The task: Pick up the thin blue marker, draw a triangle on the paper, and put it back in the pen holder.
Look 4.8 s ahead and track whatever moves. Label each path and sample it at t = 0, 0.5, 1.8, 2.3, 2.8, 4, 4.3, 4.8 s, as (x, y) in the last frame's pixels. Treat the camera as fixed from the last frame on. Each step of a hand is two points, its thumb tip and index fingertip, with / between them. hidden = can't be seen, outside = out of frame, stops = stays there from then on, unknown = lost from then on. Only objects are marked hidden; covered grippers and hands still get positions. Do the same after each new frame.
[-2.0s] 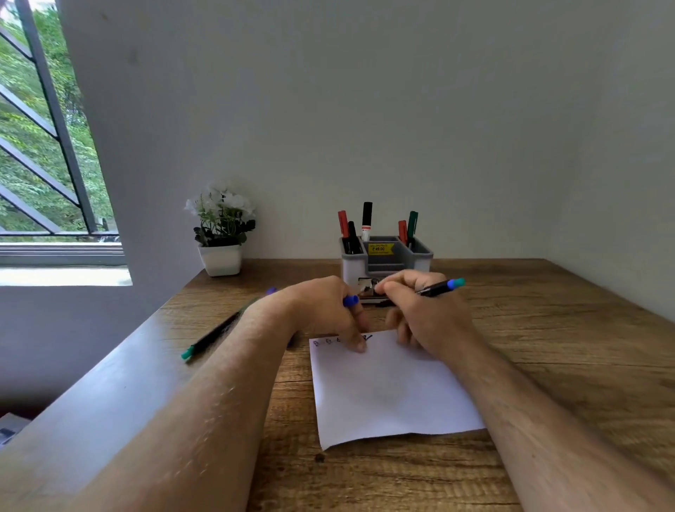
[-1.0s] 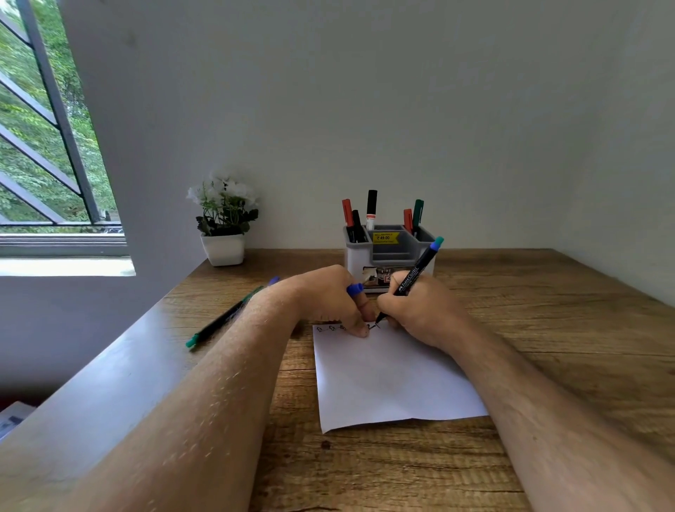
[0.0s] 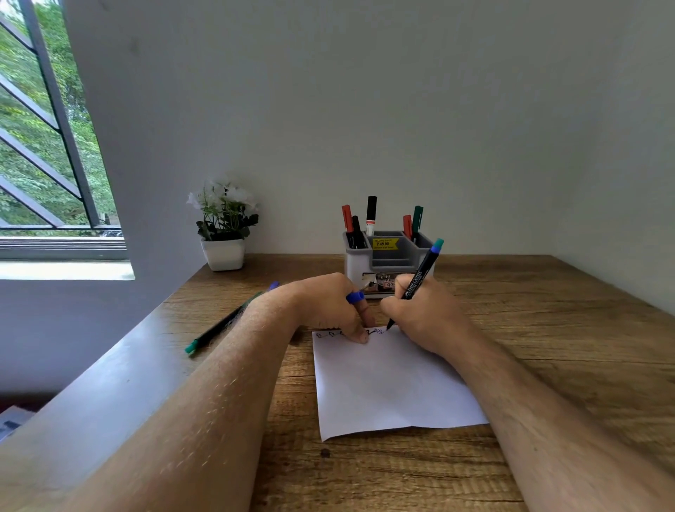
thin blue marker: (417, 282) (434, 267) (407, 262) (379, 250) (372, 261) (431, 208) (428, 212) (423, 219)
thin blue marker cap: (354, 297) (354, 273) (363, 262) (343, 232) (345, 243) (423, 195) (422, 200) (419, 209)
left hand: (366, 330)/(373, 322) (353, 281)/(358, 280) (368, 259)/(371, 260) (332, 214)/(326, 217) (341, 228)/(328, 223) (427, 209)/(422, 179) (408, 216)/(423, 182) (355, 247)/(330, 239)
right hand: (386, 300)/(397, 311) (397, 261)/(389, 262) (408, 250)/(386, 254) (389, 260)/(390, 255) (380, 264)/(378, 264) (438, 257)/(438, 245) (437, 258)/(436, 246) (422, 261)/(416, 253)

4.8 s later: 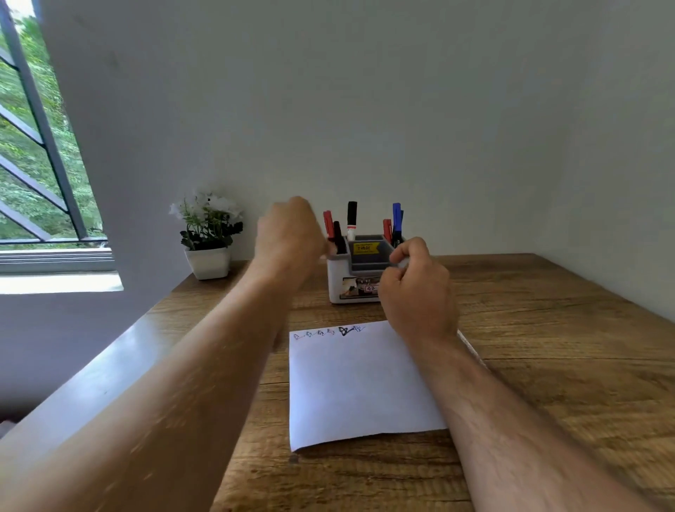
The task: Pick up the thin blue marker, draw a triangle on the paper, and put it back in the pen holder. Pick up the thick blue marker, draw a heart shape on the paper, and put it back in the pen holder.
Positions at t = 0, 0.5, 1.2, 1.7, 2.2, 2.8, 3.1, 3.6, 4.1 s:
thick blue marker: (269, 332) (269, 328) (336, 262) (357, 264) (359, 267) (379, 242) (379, 242) (391, 259) (394, 286)
thick blue marker cap: hidden hidden (324, 217) (341, 247) (344, 255) (316, 219) (314, 225) (321, 278) (330, 308)
left hand: (334, 252)/(309, 245) (288, 301)/(265, 292) (347, 245)/(341, 244) (343, 233)/(344, 230) (344, 240)/(346, 243) (318, 226)/(321, 208) (316, 228)/(321, 218) (353, 299)/(345, 286) (358, 339)/(358, 325)
right hand: (398, 265)/(391, 257) (390, 267)/(382, 264) (361, 252)/(361, 254) (357, 266)/(351, 242) (349, 258)/(351, 265) (384, 244)/(374, 232) (390, 244)/(379, 222) (369, 269)/(374, 285) (368, 303)/(373, 314)

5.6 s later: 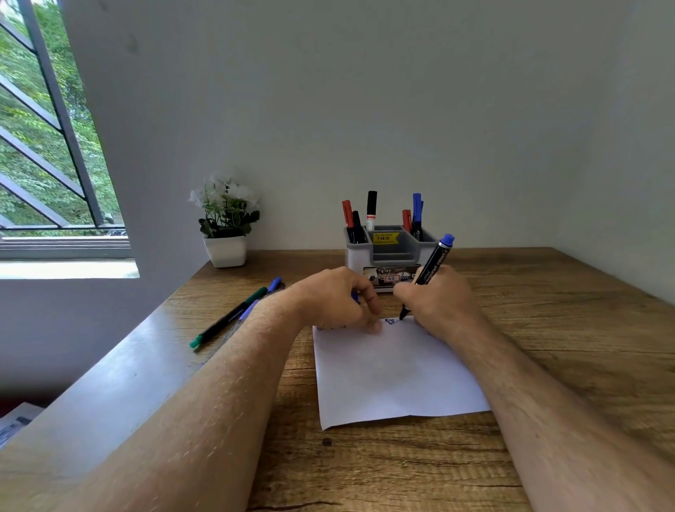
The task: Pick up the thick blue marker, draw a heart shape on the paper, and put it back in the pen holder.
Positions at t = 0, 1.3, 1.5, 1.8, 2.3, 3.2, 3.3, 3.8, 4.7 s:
thick blue marker: (428, 273) (392, 248) (384, 253) (379, 264) (382, 263) (378, 212) (385, 192) (393, 203) (400, 219)
thick blue marker cap: (355, 296) (351, 241) (352, 239) (351, 243) (357, 242) (363, 184) (375, 164) (391, 177) (404, 205)
left hand: (381, 312)/(381, 310) (350, 248)/(343, 224) (345, 231)/(340, 224) (344, 230)/(345, 237) (350, 228)/(351, 231) (379, 196)/(359, 165) (386, 180)/(369, 150) (396, 193)/(393, 166) (342, 221)/(331, 215)
right hand: (399, 284)/(410, 298) (401, 250)/(400, 242) (386, 265)/(390, 253) (379, 274)/(385, 271) (379, 269)/(385, 270) (429, 248)/(416, 252) (424, 248)/(411, 255) (417, 253)/(406, 258) (412, 252)/(401, 263)

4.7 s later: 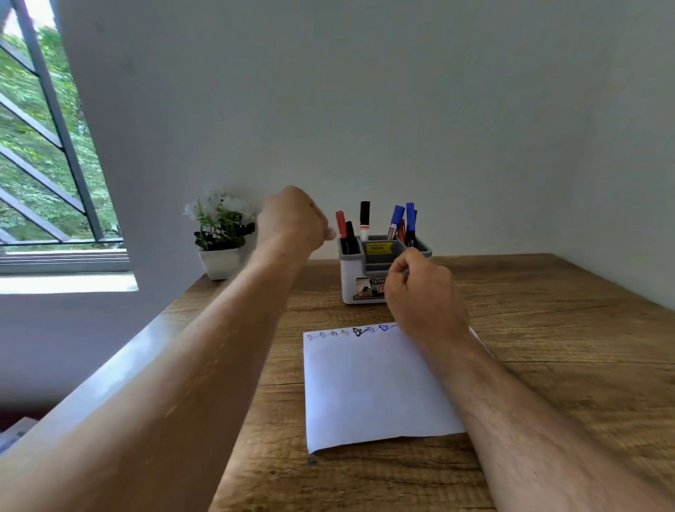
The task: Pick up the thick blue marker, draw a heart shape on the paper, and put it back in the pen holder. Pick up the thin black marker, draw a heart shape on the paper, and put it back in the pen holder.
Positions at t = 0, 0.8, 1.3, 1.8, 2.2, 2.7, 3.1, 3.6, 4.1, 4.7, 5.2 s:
thin black marker: hidden hidden hidden hidden (309, 290) (334, 249) (354, 258) (369, 252) (368, 253) (395, 235) (410, 262)
thin black marker cap: hidden hidden hidden hidden (317, 249) (327, 204) (329, 223) (351, 236) (351, 243) (333, 239) hidden
white sheet of paper: (387, 383) (387, 383) (387, 383) (387, 383) (387, 383) (412, 372) (397, 377) stops
thin green marker: hidden (253, 335) (281, 350) hidden hidden hidden hidden hidden hidden hidden hidden
left hand: (333, 232)/(322, 227) (294, 314)/(246, 306) (325, 308)/(287, 305) (321, 303)/(292, 293) (324, 255)/(308, 267) (339, 214)/(330, 225) (346, 230)/(341, 239) (341, 221)/(351, 229) (342, 226)/(344, 230) (334, 252)/(356, 239) (389, 344)/(387, 322)
right hand: (403, 262)/(393, 274) (394, 271)/(386, 276) (391, 271)/(383, 275) (389, 271)/(382, 275) (383, 261)/(381, 271) (364, 268)/(354, 287) (354, 251)/(345, 268) (366, 250)/(357, 249) (363, 250)/(374, 284) (404, 237)/(388, 239) (394, 251)/(391, 252)

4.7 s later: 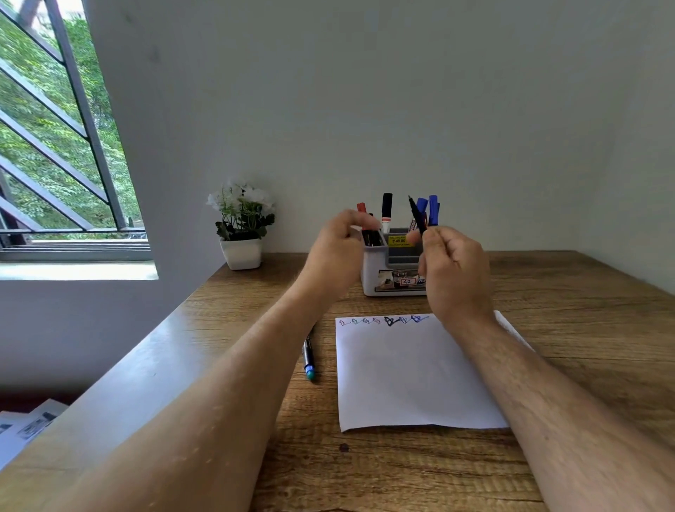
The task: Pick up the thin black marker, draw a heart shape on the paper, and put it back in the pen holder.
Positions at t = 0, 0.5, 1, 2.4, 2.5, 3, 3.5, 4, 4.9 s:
thin black marker: (422, 227) (437, 255) (450, 276) (443, 276) (443, 277) (454, 269) (443, 258) (433, 256) (399, 254)
thin black marker cap: (359, 230) hidden hidden hidden hidden hidden (352, 250) (365, 249) (356, 246)
white sheet of paper: (424, 369) (418, 368) (406, 361) stops
left hand: (359, 243)/(382, 230) (414, 337)/(410, 314) (397, 328)/(396, 312) (398, 326)/(399, 311) (398, 326)/(399, 311) (373, 293)/(394, 284) (355, 244)/(362, 227) (356, 236)/(366, 235) (345, 229)/(344, 234)
right hand: (432, 229)/(414, 231) (421, 243)/(418, 244) (411, 287)/(411, 292) (406, 294)/(418, 304) (405, 295)/(417, 307) (412, 280)/(425, 294) (412, 253)/(407, 253) (424, 248)/(406, 246) (407, 254)/(402, 252)

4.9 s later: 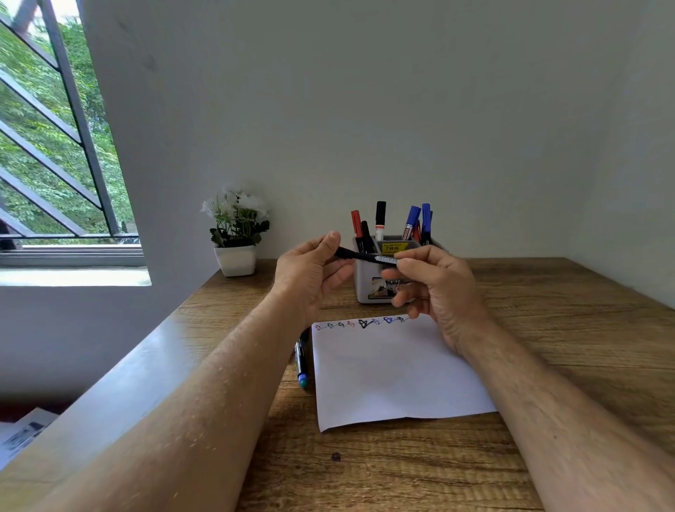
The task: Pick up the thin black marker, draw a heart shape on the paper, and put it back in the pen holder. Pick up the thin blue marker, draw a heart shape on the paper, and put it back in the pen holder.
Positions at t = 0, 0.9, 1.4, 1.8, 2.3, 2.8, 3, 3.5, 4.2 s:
thin black marker: (392, 262) (377, 273) (343, 205) (367, 218) (367, 237) (367, 237) (367, 237) (367, 237) hidden
thin blue marker: (301, 362) (301, 362) (301, 362) (301, 362) (301, 362) (301, 362) (301, 362) (309, 335) (396, 273)
thin black marker cap: (350, 253) (351, 252) (322, 178) (363, 192) (364, 226) (364, 226) (364, 226) (364, 226) hidden
thin blue marker cap: hidden hidden hidden hidden hidden (295, 314) (295, 314) (303, 300) (370, 250)
left hand: (339, 237)/(339, 241) (349, 244)/(338, 237) (341, 203)/(310, 166) (373, 210)/(360, 170) (360, 236)/(345, 224) (318, 301)/(286, 291) (316, 312)/(282, 297) (323, 288)/(298, 281) (358, 236)/(363, 230)
right hand: (400, 262)/(395, 259) (381, 274)/(382, 277) (394, 259)/(402, 243) (388, 266)/(395, 253) (387, 266)/(393, 262) (384, 270)/(389, 275) (383, 269)/(387, 274) (382, 270)/(387, 274) (375, 259)/(375, 256)

